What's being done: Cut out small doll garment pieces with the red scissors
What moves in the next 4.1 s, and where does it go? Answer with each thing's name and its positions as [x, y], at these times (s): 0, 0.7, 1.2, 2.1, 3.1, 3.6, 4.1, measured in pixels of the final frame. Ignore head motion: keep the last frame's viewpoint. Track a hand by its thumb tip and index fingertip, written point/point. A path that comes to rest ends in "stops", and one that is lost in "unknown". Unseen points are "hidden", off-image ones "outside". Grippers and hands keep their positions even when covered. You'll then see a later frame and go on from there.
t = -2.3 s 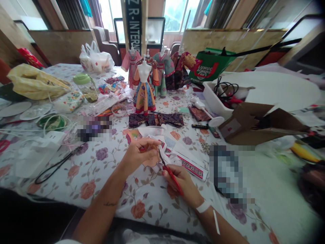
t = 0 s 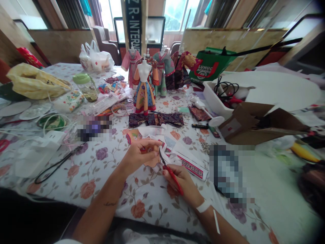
red-handled scissors: [170, 171] [170, 172] [171, 171] [171, 171] [180, 164] [177, 165] [178, 163]
orange embroidered fabric piece: [151, 158] [151, 158] [151, 158] [151, 157] [159, 154] [160, 160] [156, 158]
left hand: [158, 153]/[162, 144] [159, 152]/[161, 143] [159, 153]/[162, 143] [159, 153]/[162, 142] [165, 159]/[164, 148] [165, 157]/[163, 148] unknown
right hand: [160, 169]/[170, 179] [160, 169]/[170, 180] [161, 169]/[171, 180] [161, 169]/[171, 179] [169, 165]/[171, 167] stops

